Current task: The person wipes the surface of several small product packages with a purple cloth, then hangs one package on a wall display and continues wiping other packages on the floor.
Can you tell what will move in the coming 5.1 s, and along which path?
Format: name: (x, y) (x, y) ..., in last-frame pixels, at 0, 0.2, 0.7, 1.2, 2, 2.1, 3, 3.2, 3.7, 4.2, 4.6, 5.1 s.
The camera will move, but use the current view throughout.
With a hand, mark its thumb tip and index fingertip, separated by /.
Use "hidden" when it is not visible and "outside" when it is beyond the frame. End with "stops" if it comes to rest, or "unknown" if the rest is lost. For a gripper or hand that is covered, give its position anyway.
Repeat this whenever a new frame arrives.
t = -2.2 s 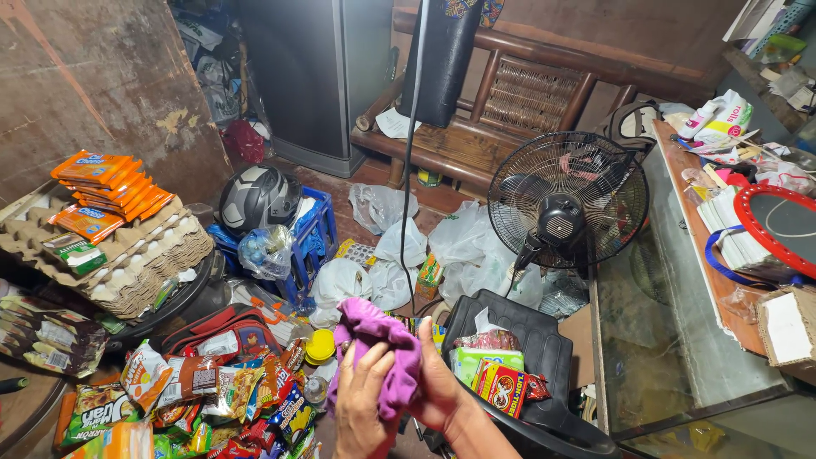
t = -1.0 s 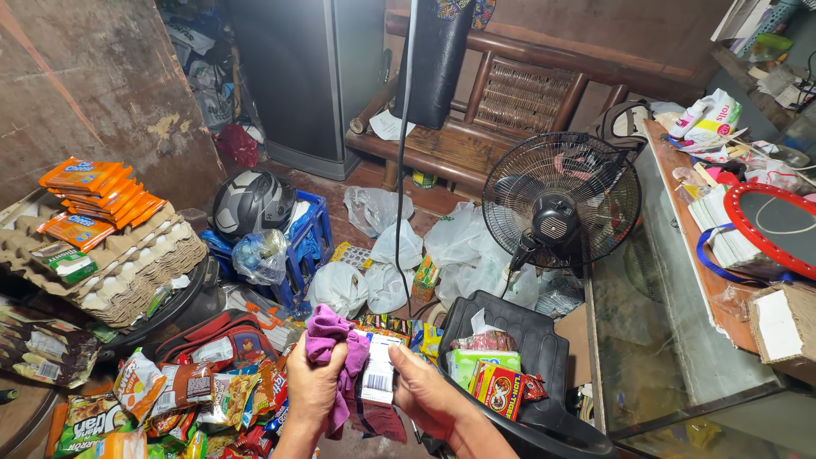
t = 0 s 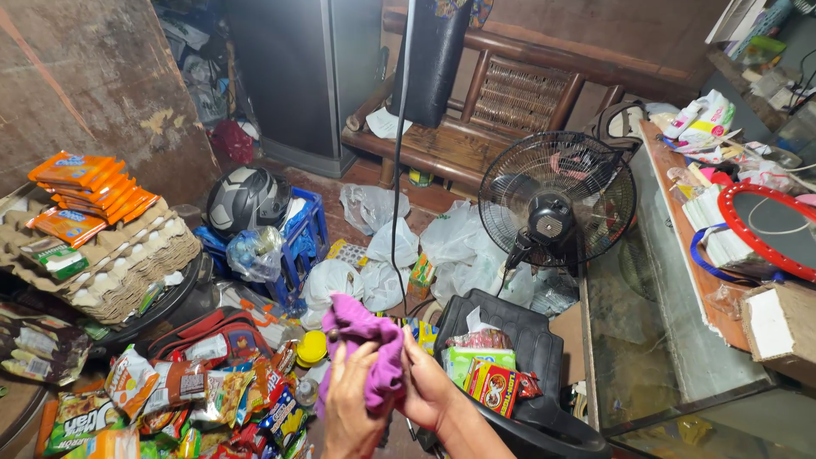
purple cloth: (366, 347) (364, 358) (341, 376) (337, 358) (311, 357) (312, 351) (375, 329) (395, 346) (399, 355) (392, 347) (383, 338) (378, 336)
strip of blue and white sachets: (387, 365) (392, 363) (386, 380) (385, 382) (389, 356) (393, 353) (397, 345) (399, 351) (404, 369) (410, 388) (406, 346) (405, 345)
left hand: (395, 388)/(380, 351) (384, 388)/(366, 351) (352, 368)/(353, 354) (351, 354)/(349, 341) (306, 340)/(309, 334) (309, 342)/(317, 333) (391, 347)/(372, 306) (409, 374)/(401, 328) (413, 391)/(399, 336) (408, 381)/(384, 329) (390, 364)/(379, 326) (392, 359)/(366, 315)
right hand: (405, 329)/(366, 339) (406, 334)/(366, 338) (411, 346)/(382, 345) (403, 389)/(407, 341) (403, 350)/(385, 351) (417, 340)/(394, 349) (412, 336)/(380, 336) (417, 335)/(381, 335) (429, 327)/(394, 324) (414, 328)/(386, 324) (416, 333)/(390, 324) (416, 331)/(389, 334)

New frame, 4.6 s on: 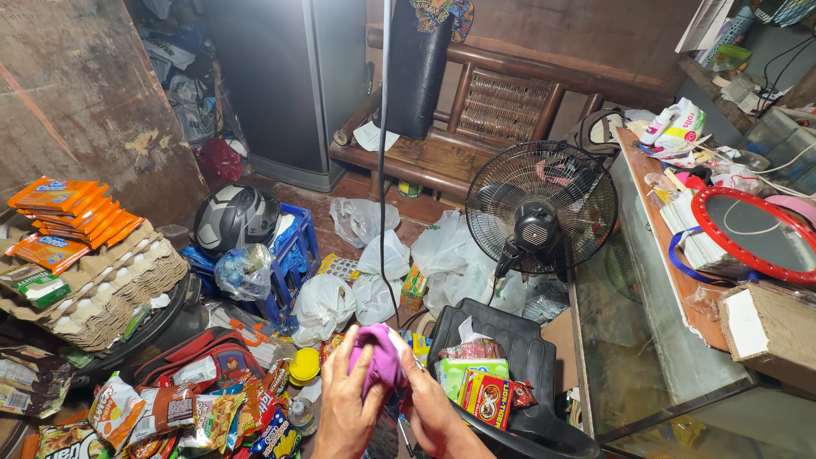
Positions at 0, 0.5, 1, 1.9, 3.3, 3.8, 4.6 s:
purple cloth: (376, 356) (370, 355) (366, 361) (362, 346) (358, 341) (345, 326) (350, 335)
left hand: (383, 382)/(371, 344) (385, 378)/(358, 333) (396, 388)/(357, 320) (380, 352)/(357, 308) (372, 363)/(354, 323) (355, 339)/(345, 315) (365, 332)/(354, 316)
right hand: (409, 350)/(383, 341) (410, 347)/(382, 351) (415, 337)/(378, 342) (385, 407)/(374, 383) (403, 337)/(366, 339) (418, 328)/(375, 330) (395, 410)/(385, 401)

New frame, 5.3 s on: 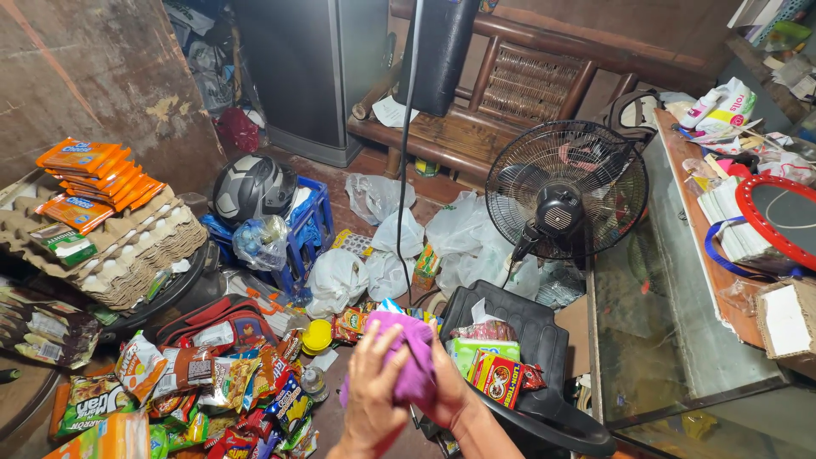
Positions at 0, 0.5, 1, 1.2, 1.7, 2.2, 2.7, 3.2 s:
purple cloth: (404, 354) (356, 340) (368, 324) (365, 314) (409, 355) (409, 356) (367, 330) (354, 312)
strip of blue and white sachets: (390, 309) (406, 351) (410, 349) (409, 340) (410, 344) (411, 349) (412, 354) (405, 358)
left hand: (404, 386)/(408, 343) (382, 356)/(368, 321) (388, 335)/(378, 309) (385, 320)/(372, 295) (419, 387)/(422, 350) (413, 377)/(405, 348) (382, 328)/(371, 303) (365, 305)/(348, 289)
right hand: (428, 329)/(386, 330) (455, 305)/(395, 313) (419, 368)/(394, 347) (398, 374)/(385, 361) (423, 336)/(387, 336) (432, 329)/(386, 330) (450, 315)/(398, 320) (424, 346)/(390, 349)

